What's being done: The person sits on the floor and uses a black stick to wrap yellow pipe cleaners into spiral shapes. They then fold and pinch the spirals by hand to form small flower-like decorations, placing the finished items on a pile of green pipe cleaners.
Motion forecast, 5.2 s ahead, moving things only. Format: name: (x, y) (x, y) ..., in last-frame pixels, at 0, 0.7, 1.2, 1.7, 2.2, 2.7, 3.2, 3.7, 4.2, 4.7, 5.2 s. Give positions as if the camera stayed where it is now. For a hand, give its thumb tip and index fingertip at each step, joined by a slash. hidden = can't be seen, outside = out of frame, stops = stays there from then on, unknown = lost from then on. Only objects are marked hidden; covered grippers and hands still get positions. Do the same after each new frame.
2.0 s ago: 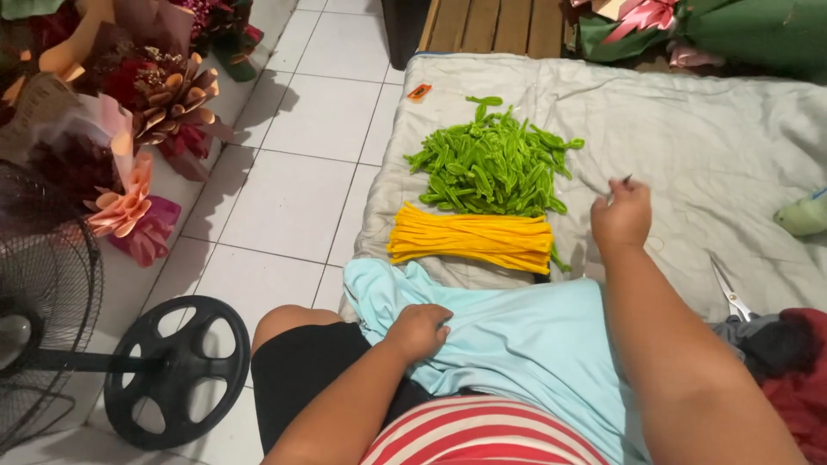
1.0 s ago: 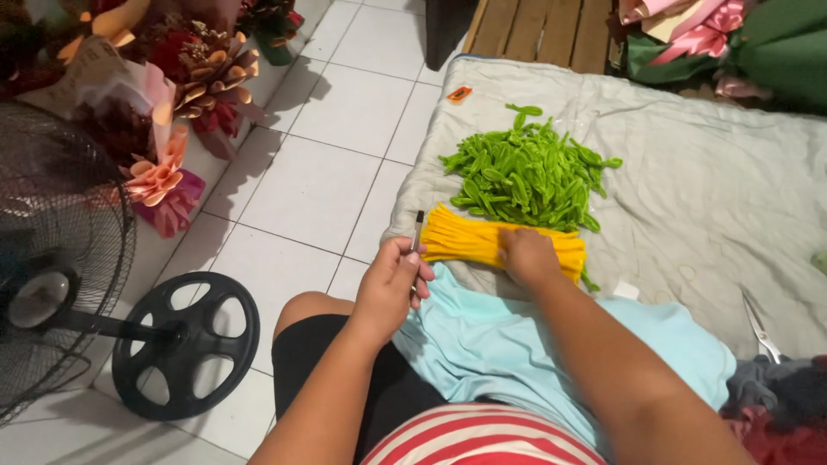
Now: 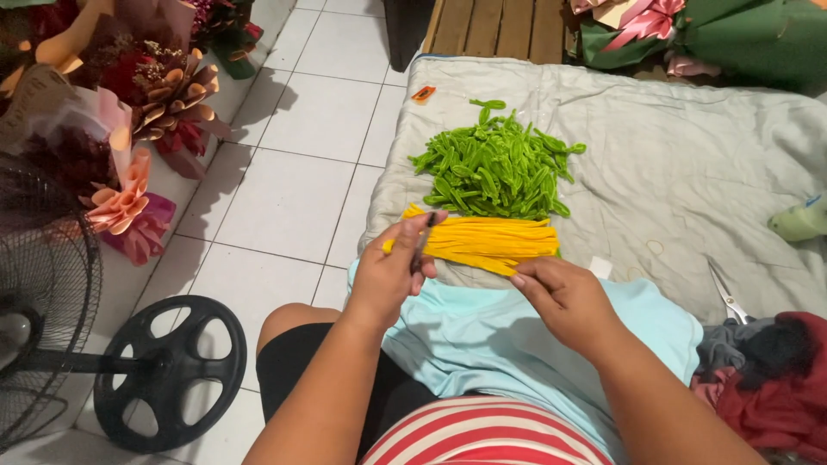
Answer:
thin gray pen with black tip: (421, 243) (369, 249) (437, 279) (453, 286) (477, 265) (514, 283) (504, 287) (522, 293) (535, 317) (506, 293) (505, 290)
yellow pipe cleaner: (459, 258) (501, 273) (597, 280) (626, 278) (557, 269) (500, 289) (499, 298) (494, 287) (516, 309) (498, 276) (506, 298)
left hand: (409, 219)/(435, 208) (349, 225)/(423, 244) (428, 253)/(480, 273) (428, 255)/(480, 269) (465, 278)/(484, 273) (489, 299)/(486, 308) (482, 281)/(477, 303) (501, 295)/(496, 310) (510, 313)/(494, 330) (498, 290)/(491, 306) (499, 283)/(490, 295)
right hand: (519, 275)/(509, 274) (632, 291)/(635, 297) (811, 238)/(742, 280) (754, 226)/(758, 210) (565, 274)/(564, 261) (514, 301)/(515, 309) (513, 316)/(514, 315) (515, 311)/(516, 316) (535, 314)/(525, 312) (517, 291)/(530, 294) (524, 311)/(519, 316)

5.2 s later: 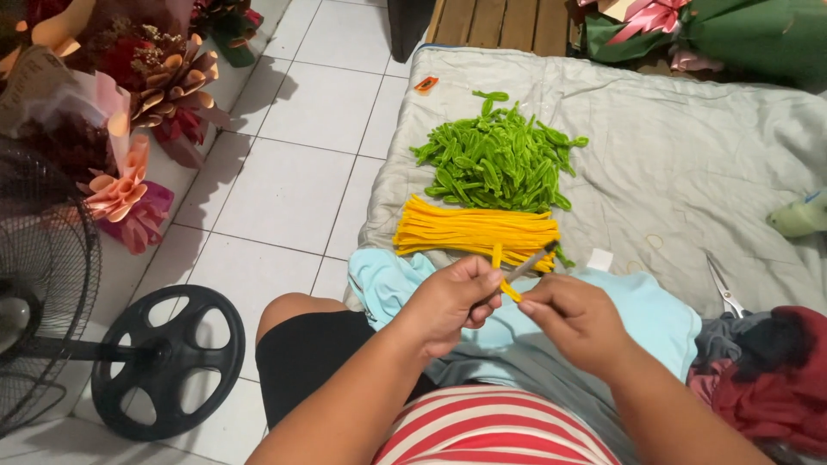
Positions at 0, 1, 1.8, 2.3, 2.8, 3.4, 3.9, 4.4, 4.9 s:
thin gray pen with black tip: (507, 280) (514, 270) (539, 327) (521, 257) (519, 300) (521, 277) (523, 259) (536, 309) (511, 278)
yellow pipe cleaner: (508, 288) (505, 275) (523, 318) (510, 265) (525, 303) (520, 300) (509, 262) (519, 307) (519, 265)
left hand: (501, 274)/(491, 285) (492, 270)/(485, 280) (516, 315)/(509, 323) (491, 259)/(487, 269) (514, 301)/(511, 307) (507, 302)/(511, 299) (492, 261)/(489, 272) (506, 300)/(503, 308) (508, 271)/(503, 278)
right hand: (525, 302)/(520, 307) (514, 286)/(521, 285) (529, 304)/(538, 300) (528, 281)/(530, 279) (537, 292)/(534, 297) (522, 302)/(543, 292) (522, 278)/(525, 276) (537, 298)/(532, 306) (533, 263)/(541, 261)

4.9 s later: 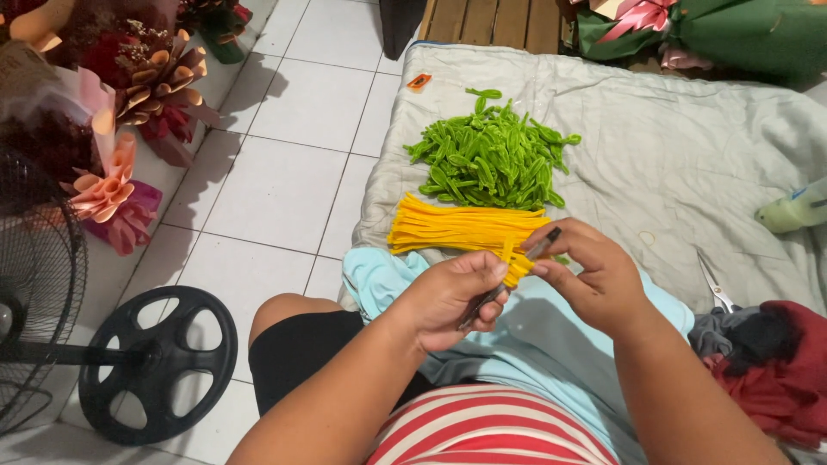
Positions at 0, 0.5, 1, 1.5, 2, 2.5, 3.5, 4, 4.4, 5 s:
thin gray pen with black tip: (508, 278) (514, 277) (516, 281) (514, 283) (521, 281) (525, 291) (535, 301) (539, 332) (534, 319) (530, 264)
yellow pipe cleaner: (516, 265) (524, 267) (523, 271) (523, 268) (528, 276) (529, 288) (541, 297) (543, 330) (537, 317) (521, 274)
left hand: (505, 271)/(499, 277) (510, 267)/(504, 277) (510, 269)/(507, 280) (507, 270)/(505, 281) (512, 274)/(505, 284) (508, 284)/(506, 292) (520, 293)/(509, 303) (527, 324)/(516, 338) (521, 310)/(531, 332) (514, 288)/(506, 279)
right hand: (529, 262)/(537, 260) (539, 272)/(547, 262) (547, 270)/(532, 267) (541, 272)/(518, 280) (544, 282)/(567, 274) (548, 286)/(532, 283) (568, 295)/(568, 294) (567, 324)/(546, 270) (564, 306)/(535, 300) (531, 271)/(534, 291)

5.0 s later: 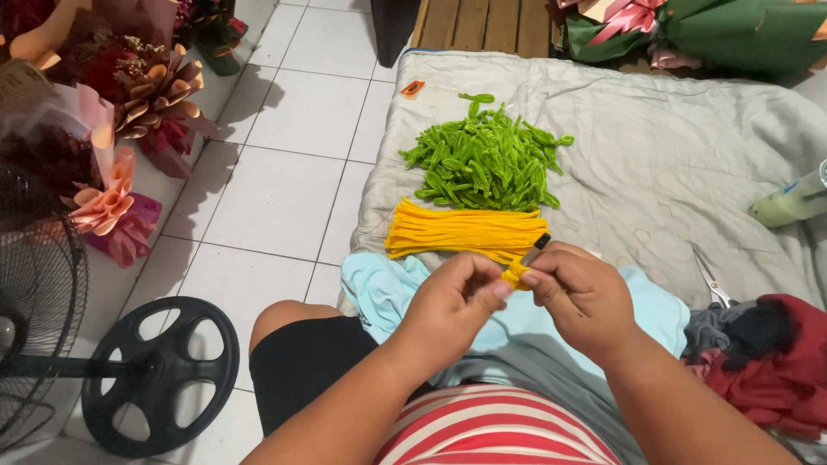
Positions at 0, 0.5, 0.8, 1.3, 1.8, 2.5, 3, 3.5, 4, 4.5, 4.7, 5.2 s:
thin gray pen with black tip: (523, 262) (525, 259) (522, 260) (520, 286) (530, 294) (538, 322) (524, 310) (486, 322) (493, 320) (485, 311) (487, 312) (502, 313)
yellow pipe cleaner: (514, 273) (520, 268) (519, 268) (528, 274) (541, 274) (552, 272) (542, 272) (521, 274) (528, 275) (514, 260) stops
left hand: (508, 286)/(500, 277) (510, 277)/(512, 247) (503, 277)/(506, 248) (518, 297)/(521, 255) (528, 309)/(536, 260) (538, 342)/(545, 264) (523, 327)/(537, 263) (519, 286)/(520, 265) (517, 277)/(520, 265) (510, 259)/(512, 251) (508, 254)/(508, 247) (512, 252)/(513, 246)
right hand: (524, 269)/(527, 288) (532, 274)/(537, 266) (516, 296)/(532, 262) (536, 289)/(544, 263) (553, 281)/(557, 266) (563, 279)/(571, 267) (553, 284)/(557, 271) (536, 286)/(536, 274) (529, 287)/(534, 261) (523, 273)/(525, 258) (528, 265)/(521, 262) (539, 257)/(536, 261)

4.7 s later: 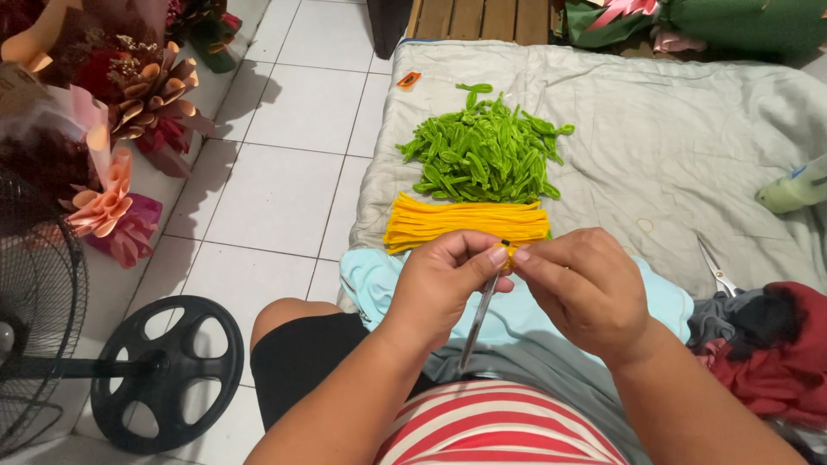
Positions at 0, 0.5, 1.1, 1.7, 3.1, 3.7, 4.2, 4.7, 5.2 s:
thin gray pen with black tip: (482, 310) (497, 311) (440, 234) (502, 244) (519, 261) (506, 247) (520, 247) (515, 256) (510, 264)
yellow pipe cleaner: (507, 257) (509, 253) (565, 293) (505, 253) (534, 254) (506, 255) (519, 264) (529, 271) (528, 253)
left hand: (502, 250)/(503, 243) (507, 248)/(507, 242) (519, 281)/(530, 270) (502, 253)/(495, 242) (521, 265)/(519, 253) (506, 254)/(499, 244) (518, 254)/(515, 243) (515, 265)/(514, 253) (503, 269)/(505, 263)
right hand: (522, 262)/(514, 260) (532, 253)/(529, 257) (534, 271)/(528, 274) (527, 246)/(519, 250) (533, 261)/(536, 270) (520, 258)/(516, 250) (529, 257)/(522, 252) (525, 278)/(524, 276) (520, 269)/(519, 246)

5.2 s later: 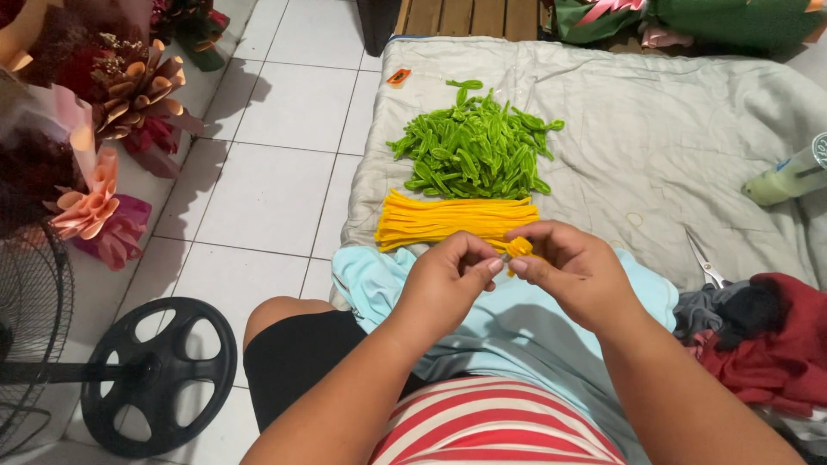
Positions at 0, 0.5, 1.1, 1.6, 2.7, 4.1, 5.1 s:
yellow pipe cleaner: (518, 248) (529, 252) (608, 240) (539, 252) (526, 259) (533, 274) (520, 260)
left hand: (494, 264)/(496, 258) (493, 268)/(494, 267) (460, 283)/(456, 285) (454, 261)/(449, 245) (516, 258)/(519, 260) (520, 281)/(512, 272) (520, 270)/(523, 267)
right hand: (511, 264)/(510, 241) (527, 252)/(519, 247) (593, 232)/(593, 227) (532, 269)/(542, 238) (533, 270)/(539, 245) (543, 298)/(563, 274) (520, 292)/(514, 294)

